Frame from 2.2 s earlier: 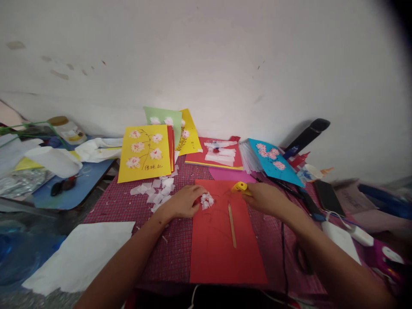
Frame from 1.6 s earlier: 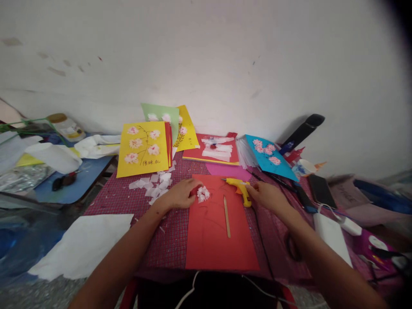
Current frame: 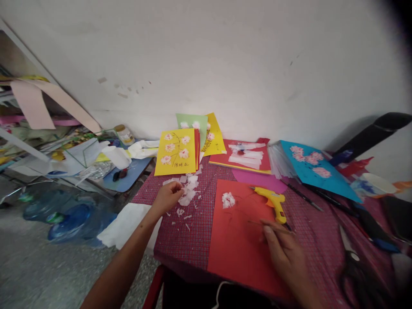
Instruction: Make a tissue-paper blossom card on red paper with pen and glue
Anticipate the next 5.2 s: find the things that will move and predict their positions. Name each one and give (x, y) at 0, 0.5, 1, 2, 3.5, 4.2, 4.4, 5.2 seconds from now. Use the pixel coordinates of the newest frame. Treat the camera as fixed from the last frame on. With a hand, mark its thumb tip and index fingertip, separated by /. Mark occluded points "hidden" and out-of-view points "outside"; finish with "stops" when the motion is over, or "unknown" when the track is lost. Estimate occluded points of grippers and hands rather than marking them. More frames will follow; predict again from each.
wooden pen: (274, 227) (248, 222) (249, 220) (246, 198) (236, 187) (236, 187) (236, 185) (264, 228)
small pale tissue-paper square: (181, 188) (218, 213) (220, 218) (229, 201) (228, 194) (228, 196) hidden hidden
left hand: (184, 191)/(183, 192) (217, 211)/(219, 212) (218, 218)/(223, 214) (229, 211)/(224, 206) (225, 195)/(225, 197) (221, 199)/(223, 199) (219, 193)/(223, 196) (198, 217)/(202, 222)
right hand: (267, 230)/(261, 229) (239, 221)/(233, 220) (240, 219)/(236, 220) (234, 200)/(235, 203) (228, 190)/(229, 193) (228, 193)/(228, 195) (232, 189)/(232, 193) (256, 227)/(250, 223)

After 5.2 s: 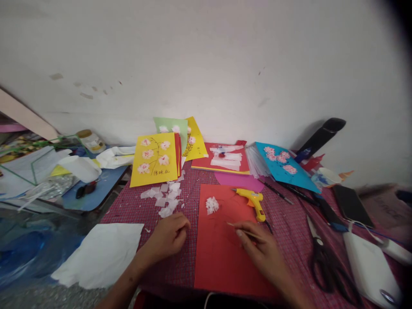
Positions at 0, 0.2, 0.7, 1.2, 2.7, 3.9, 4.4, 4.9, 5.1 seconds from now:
wooden pen: (247, 232) (243, 231) (235, 230) (230, 229) (226, 226) (226, 227) (229, 230) (233, 233) (232, 221)
left hand: (182, 230)/(186, 234) (194, 234)/(197, 236) (203, 220)/(206, 218) (202, 219)/(204, 218) (197, 220)/(200, 221) (203, 219)/(204, 219) (204, 219)/(205, 218) (196, 221)/(199, 221) (198, 216)/(204, 212)
right hand: (240, 232)/(234, 228) (235, 230)/(230, 228) (229, 229)/(223, 227) (224, 228)/(218, 226) (221, 225)/(214, 218) (221, 225)/(214, 218) (223, 228)/(216, 220) (227, 231)/(220, 224) (226, 220)/(220, 215)

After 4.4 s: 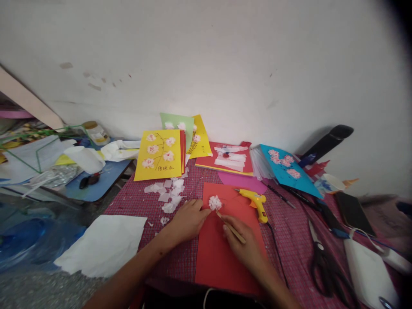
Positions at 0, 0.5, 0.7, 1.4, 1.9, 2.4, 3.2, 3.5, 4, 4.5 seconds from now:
wooden pen: (232, 228) (236, 231) (235, 220) (235, 219) (233, 218) (235, 219) (238, 242) stops
left hand: (207, 216)/(208, 215) (199, 218)/(202, 218) (201, 213)/(207, 210) (205, 212)/(218, 206) (205, 208)/(214, 203) (204, 208)/(215, 201) (162, 203)/(166, 197) (156, 197)/(159, 187) (156, 199)/(161, 192) (162, 193)/(162, 199)
right hand: (226, 226)/(219, 218) (230, 229)/(223, 223) (230, 219)/(223, 213) (229, 217)/(223, 212) (226, 216)/(219, 211) (228, 217)/(221, 211) (232, 240)/(227, 238) stops

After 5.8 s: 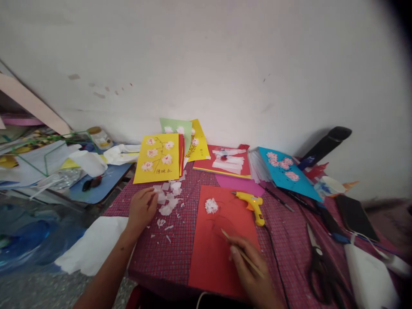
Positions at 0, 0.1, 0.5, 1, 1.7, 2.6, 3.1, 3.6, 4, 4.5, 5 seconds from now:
yellow hot glue gun: (252, 202) (252, 202) (253, 202) (272, 199) (264, 200) stops
wooden pen: (243, 253) (254, 254) hidden hidden hidden (260, 253) (262, 248) (271, 256) (276, 252) (275, 253) (273, 254)
left hand: (157, 196)/(158, 195) (156, 196)/(156, 197) (155, 198)/(157, 196) (156, 198)/(159, 197) (156, 199)/(159, 197) (147, 193)/(148, 190) (147, 195)/(151, 193) (150, 195)/(151, 195) (147, 199)/(153, 199) (152, 198)/(153, 201) (149, 195)/(140, 182)
right hand: (235, 251)/(229, 244) (247, 249)/(240, 238) (255, 212)/(260, 210) (273, 211)/(276, 210) (265, 210)/(269, 208) (251, 248)/(248, 242) (256, 247)/(249, 238) (258, 245)/(258, 242) (264, 246)/(260, 248) (263, 247)/(259, 249) (260, 247)/(256, 248)

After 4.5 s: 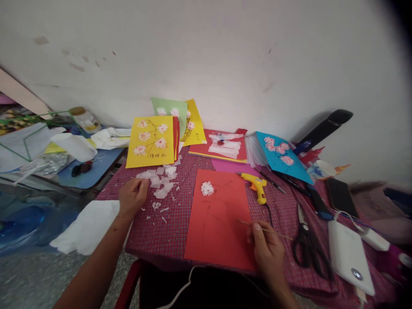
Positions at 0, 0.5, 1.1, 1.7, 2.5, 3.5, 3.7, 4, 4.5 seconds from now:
yellow hot glue gun: (257, 183) (257, 183) (257, 183) (257, 183) (257, 183) (257, 183) (257, 183) (256, 181) (281, 179)
wooden pen: (266, 230) (264, 231) (260, 229) (260, 229) (251, 231) (189, 192) stops
left hand: (146, 182)/(147, 185) (143, 179)/(132, 166) (148, 184)/(153, 179) (150, 186)/(155, 184) (184, 174)/(190, 170) (173, 171)/(181, 165) (177, 173)/(185, 167) (179, 176)/(187, 170) (182, 177)/(190, 175)
right hand: (256, 225)/(251, 227) (252, 225)/(248, 227) (249, 225)/(245, 228) (249, 226)/(245, 226) (244, 227)/(238, 221) (221, 196)/(216, 185) (259, 191)/(258, 187) (255, 191)/(255, 188) (268, 192)/(265, 192)

